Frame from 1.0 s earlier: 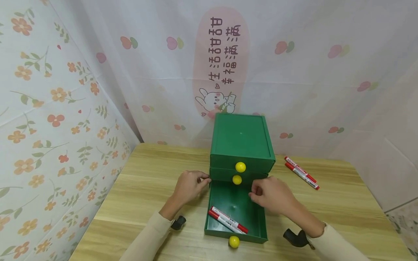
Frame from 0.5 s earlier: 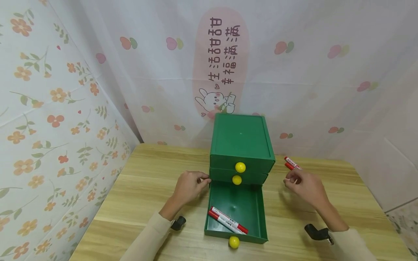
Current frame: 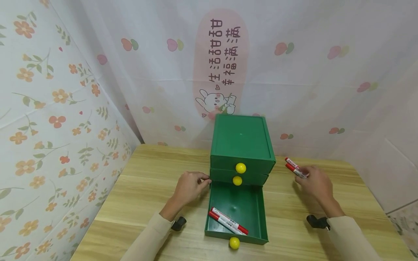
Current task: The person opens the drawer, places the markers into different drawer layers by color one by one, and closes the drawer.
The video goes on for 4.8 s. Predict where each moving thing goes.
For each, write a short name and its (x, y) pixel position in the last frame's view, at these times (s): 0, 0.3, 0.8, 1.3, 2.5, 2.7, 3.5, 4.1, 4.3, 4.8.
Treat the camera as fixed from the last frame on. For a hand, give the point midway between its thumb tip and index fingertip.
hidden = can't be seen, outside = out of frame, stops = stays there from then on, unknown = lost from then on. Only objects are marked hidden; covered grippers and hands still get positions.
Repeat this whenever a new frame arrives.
red-capped white marker: (302, 175) (302, 176) (301, 178) (299, 181) (286, 193) (285, 195) (265, 201) (246, 200) (242, 200) (236, 203)
right hand: (301, 175) (303, 176) (302, 179) (301, 183) (290, 195) (290, 198) (271, 205) (249, 204) (244, 204) (239, 206)

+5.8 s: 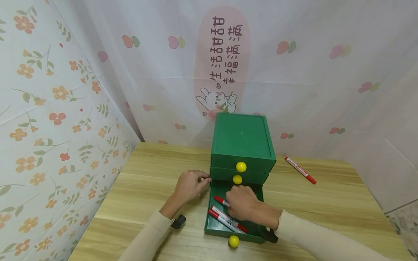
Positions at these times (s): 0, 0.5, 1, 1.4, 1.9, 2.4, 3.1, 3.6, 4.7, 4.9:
right hand: (234, 208) (233, 209) (232, 210) (231, 212) (237, 208) (256, 197) (286, 175) (301, 167) (302, 172) (303, 172)

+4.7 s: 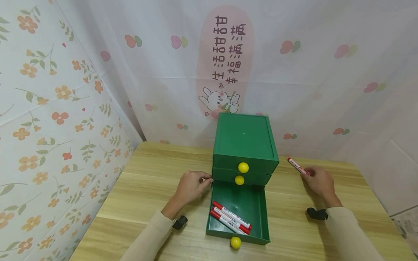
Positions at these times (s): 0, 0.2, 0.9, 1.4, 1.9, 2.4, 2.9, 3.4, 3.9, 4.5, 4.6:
red-capped white marker: (303, 172) (304, 172) (294, 168) (290, 168) (288, 170) (289, 172) (295, 187) (281, 200) (253, 196) (242, 202) (240, 201)
right hand: (305, 173) (306, 173) (298, 171) (293, 172) (290, 172) (293, 175) (301, 193) (286, 206) (261, 201) (246, 205) (245, 205)

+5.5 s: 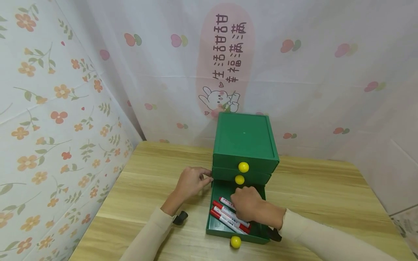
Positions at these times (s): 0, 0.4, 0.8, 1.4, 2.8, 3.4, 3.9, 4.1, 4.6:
red-capped white marker: (232, 214) (232, 214) (232, 214) (232, 214) (232, 207) (232, 200) (232, 197) (232, 195) hidden
red-capped white marker: (234, 207) (233, 209) (232, 209) (232, 209) (235, 204) (235, 197) (235, 194) (235, 192) hidden
green drawer with yellow knob: (238, 212) (238, 212) (238, 212) (238, 212) (237, 205) (237, 198) (237, 196) (238, 194) hidden
right hand: (241, 211) (239, 211) (238, 213) (240, 241) (240, 240) (240, 230) (240, 226) (240, 223) unknown

